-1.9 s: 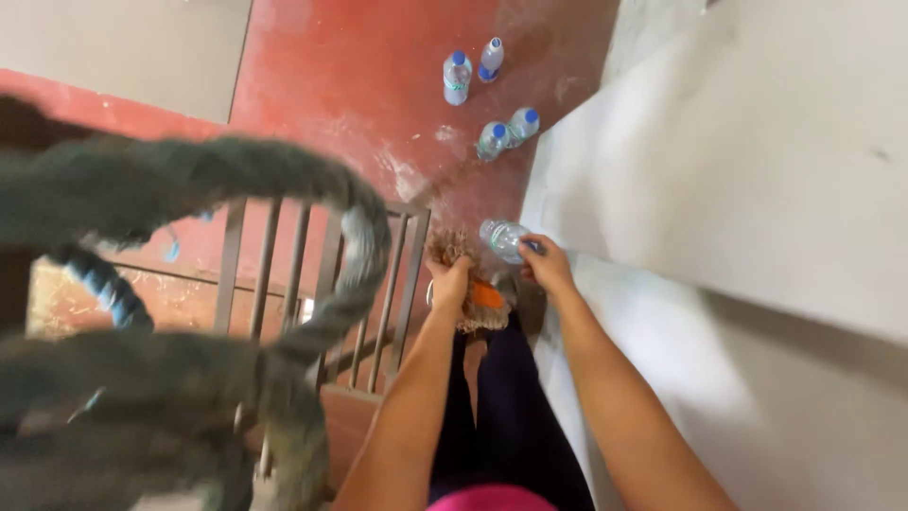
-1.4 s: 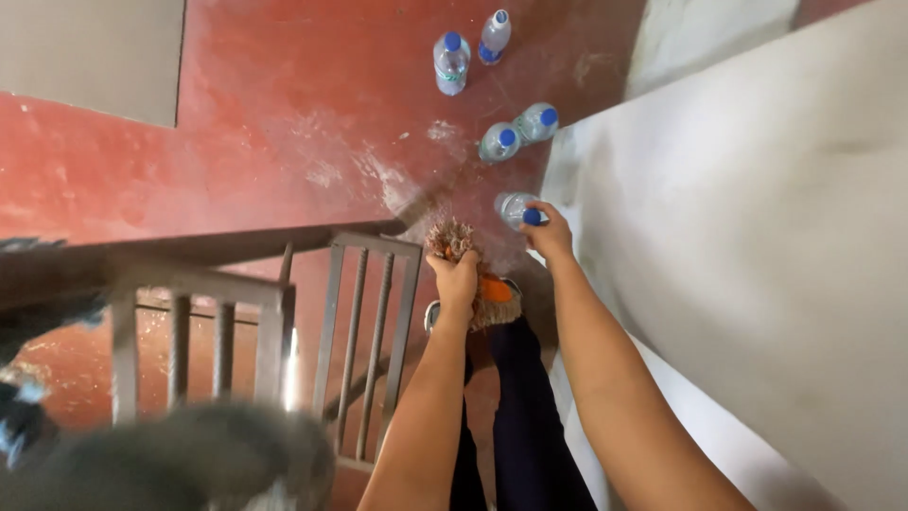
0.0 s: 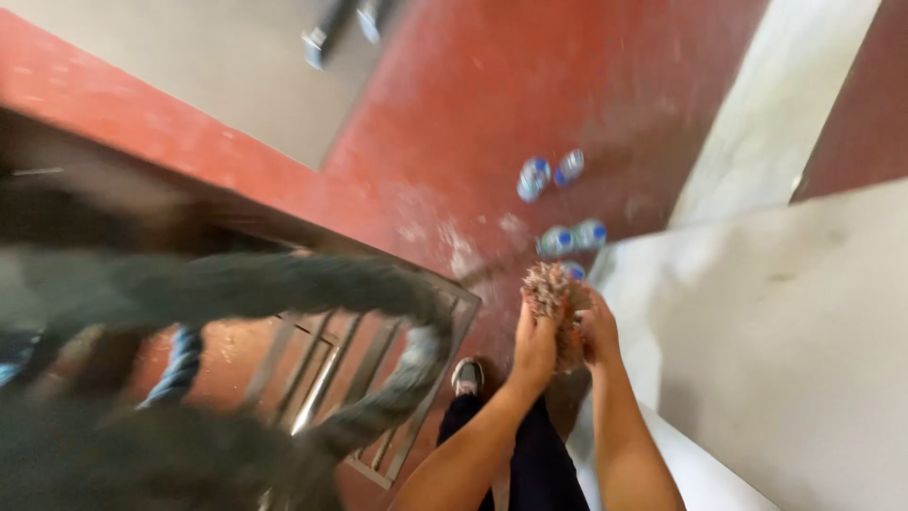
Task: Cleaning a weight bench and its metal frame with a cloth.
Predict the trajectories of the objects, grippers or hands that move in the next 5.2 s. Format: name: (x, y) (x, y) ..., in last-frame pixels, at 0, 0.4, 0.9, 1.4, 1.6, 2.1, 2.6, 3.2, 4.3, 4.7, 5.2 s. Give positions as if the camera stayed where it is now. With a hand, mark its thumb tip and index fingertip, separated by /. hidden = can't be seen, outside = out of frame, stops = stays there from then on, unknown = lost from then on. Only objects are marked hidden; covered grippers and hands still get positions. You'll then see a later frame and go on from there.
orange cleaning cloth with shaggy brown fringe: (553, 309) outside (234, 328) (226, 255) (184, 265) (204, 303) (138, 361) outside (238, 310) (302, 246) (74, 393)
left hand: (558, 305)/(541, 277) outside (244, 316)/(256, 275) (282, 217)/(253, 213) (197, 158)/(180, 180) (285, 249)/(269, 228) (44, 313)/outside outside (86, 353)/outside (34, 363)/outside outside
right hand: (581, 284)/(584, 282) (512, 300)/(486, 268) (150, 396)/(295, 239) (206, 262)/(231, 171) (332, 181)/(322, 132) (258, 266)/(232, 220) (195, 418)/(107, 288) outside (194, 314)/(158, 237) (273, 277)/(250, 224) outside

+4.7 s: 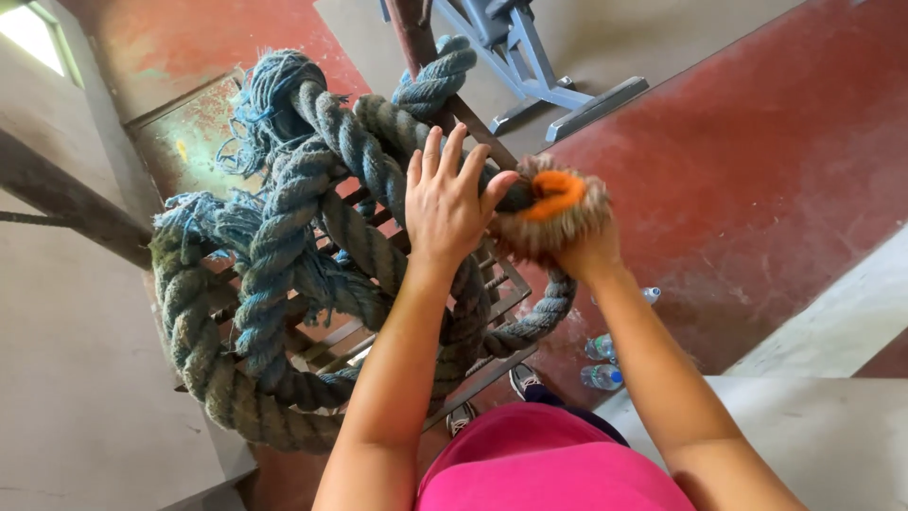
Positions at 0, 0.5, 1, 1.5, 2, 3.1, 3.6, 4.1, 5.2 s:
orange cleaning cloth with shaggy brown fringe: (553, 207) (543, 189) (451, 168) (428, 114) (417, 132) (347, 163) (278, 201) (293, 195) (206, 326)
left hand: (518, 176)/(486, 146) (498, 186)/(472, 123) (449, 178)/(421, 129) (427, 188)/(403, 139) (436, 174)/(405, 136) (367, 236)/(308, 189) (313, 254)/(289, 241) (332, 194)/(288, 166) (278, 312)/(214, 320)
right hand: (527, 214)/(537, 185) (478, 201)/(510, 165) (436, 194)/(423, 146) (449, 87)/(433, 68) (435, 119)/(426, 119) (361, 174)/(351, 158) (334, 240)/(270, 202) (364, 208)/(307, 164) (325, 273)/(281, 203)

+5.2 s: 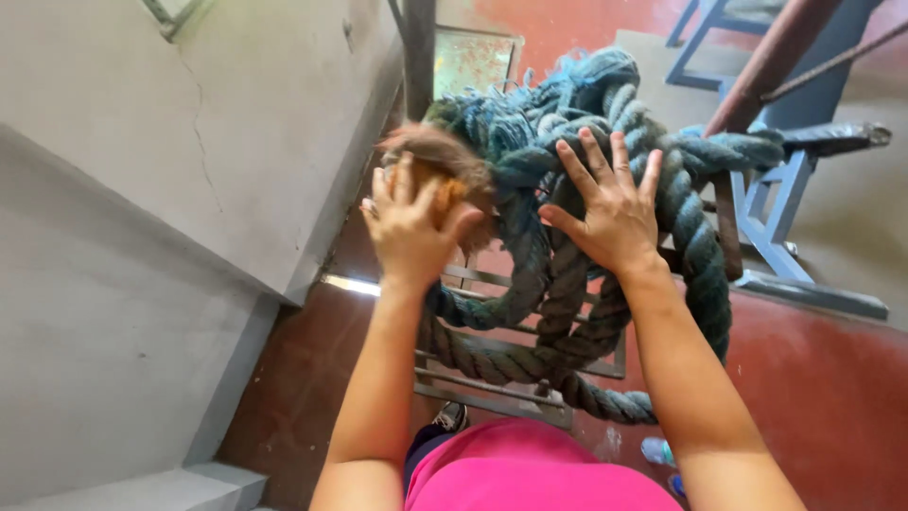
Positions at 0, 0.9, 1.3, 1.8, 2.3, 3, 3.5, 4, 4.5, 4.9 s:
orange cleaning cloth with shaggy brown fringe: (437, 182) (380, 200) (429, 164) (419, 205) (403, 224) (491, 202) (500, 200) (502, 199) (536, 155) (542, 152)
left hand: (483, 213)/(442, 183) (356, 193)/(359, 182) (440, 178)/(440, 142) (451, 231)/(418, 185) (394, 243)/(401, 223) (545, 230)/(526, 158) (504, 169)/(496, 162) (504, 127)/(486, 137) (563, 178)/(561, 126) (551, 172)/(561, 125)
right hand: (538, 215)/(558, 144) (481, 223)/(490, 161) (483, 220)/(496, 155) (481, 228)/(491, 159) (483, 223)/(492, 159) (544, 213)/(549, 138) (536, 197)/(547, 136) (548, 197)/(559, 134) (561, 185)/(568, 134) (556, 180)/(576, 127)

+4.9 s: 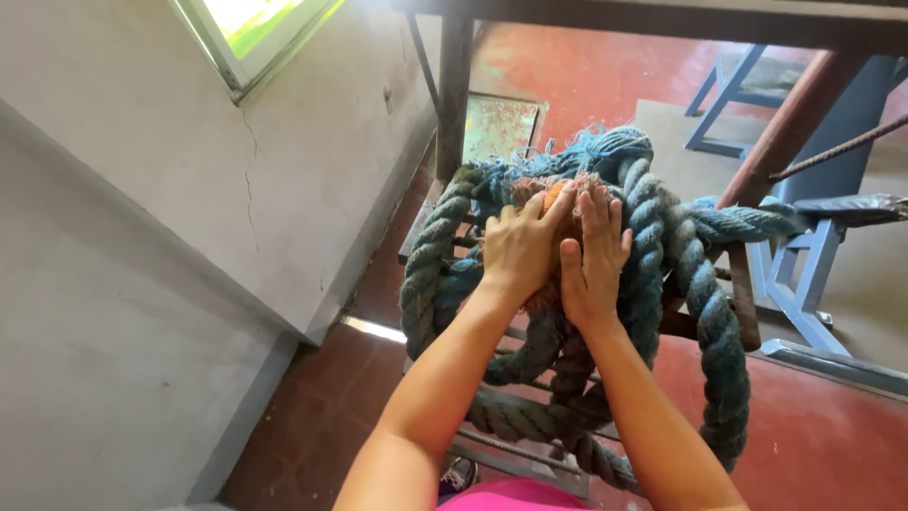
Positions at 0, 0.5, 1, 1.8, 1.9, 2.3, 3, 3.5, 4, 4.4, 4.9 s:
orange cleaning cloth with shaggy brown fringe: (553, 213) (513, 218) (500, 235) (618, 240) (619, 242) (618, 267) (729, 217) (729, 256) (744, 249) (755, 206) (735, 214)
left hand: (562, 231)/(572, 190) (559, 236)/(508, 188) (496, 230)/(497, 224) (614, 293)/(628, 257) (619, 291)/(631, 259) (611, 317)/(616, 288) (717, 229)/(739, 203) (761, 291)/(735, 281) (728, 213)/(723, 229) (778, 233)/(772, 198) (755, 236)/(771, 194)
right hand: (564, 241)/(583, 194) (568, 245)/(599, 194) (576, 249)/(599, 194) (609, 291)/(628, 257) (613, 309)/(633, 275) (620, 333)/(657, 306) (720, 323)/(742, 290) (804, 334)/(787, 302) (778, 330)/(771, 301) (830, 332)/(789, 299) (854, 232)/(825, 217)

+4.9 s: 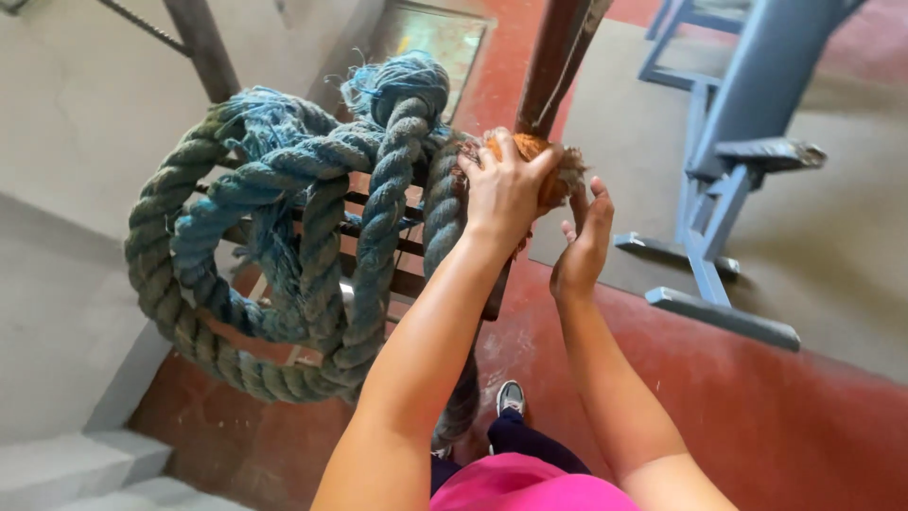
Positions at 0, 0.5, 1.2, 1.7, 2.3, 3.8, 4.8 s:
orange cleaning cloth with shaggy brown fringe: (522, 170) (513, 175) (458, 219) (468, 302) (659, 260) (672, 28) outside
left hand: (547, 195)/(551, 149) (525, 159)/(523, 151) (471, 217)/(433, 168) (515, 350)/(521, 312) (681, 228)/(676, 222) (670, 48)/(680, 42) outside
right hand: (606, 198)/(599, 177) (652, 226)/(632, 200) (600, 310)/(570, 279) (587, 306)/(556, 274) (718, 248)/(639, 242) outside outside

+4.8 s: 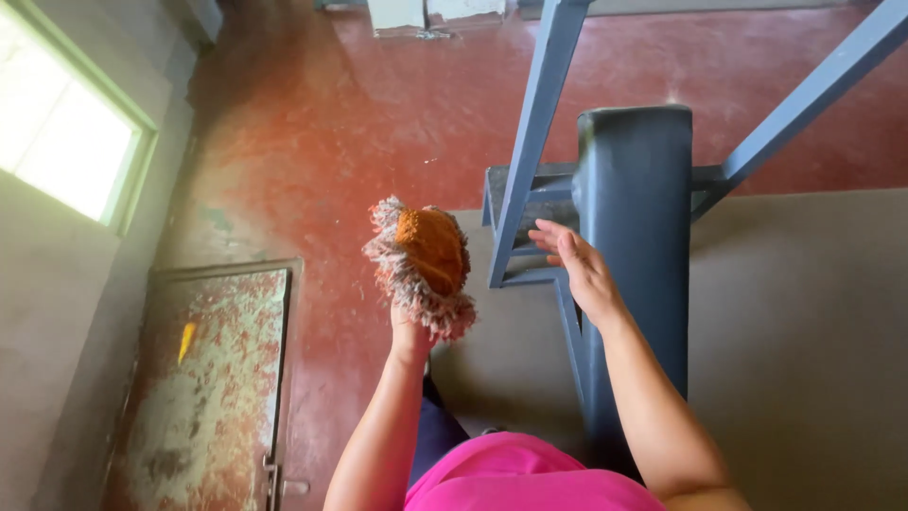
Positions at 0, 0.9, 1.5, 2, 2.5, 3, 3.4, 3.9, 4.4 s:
orange cleaning cloth with shaggy brown fringe: (423, 270) (541, 60) outside outside (536, 36) (527, 56) (576, 95) (536, 71) (543, 155)
left hand: (445, 250)/(453, 229) (559, 92)/(558, 84) outside outside outside/(573, 16) outside/(541, 34) outside outside outside
right hand: (564, 235)/(538, 222) (606, 118)/(586, 113) (567, 100)/(569, 83) (613, 29)/(601, 8) (609, 54)/(610, 43) (578, 90)/(584, 84) (591, 109)/(601, 97) (517, 61)/(578, 57) (527, 135)/(540, 139)

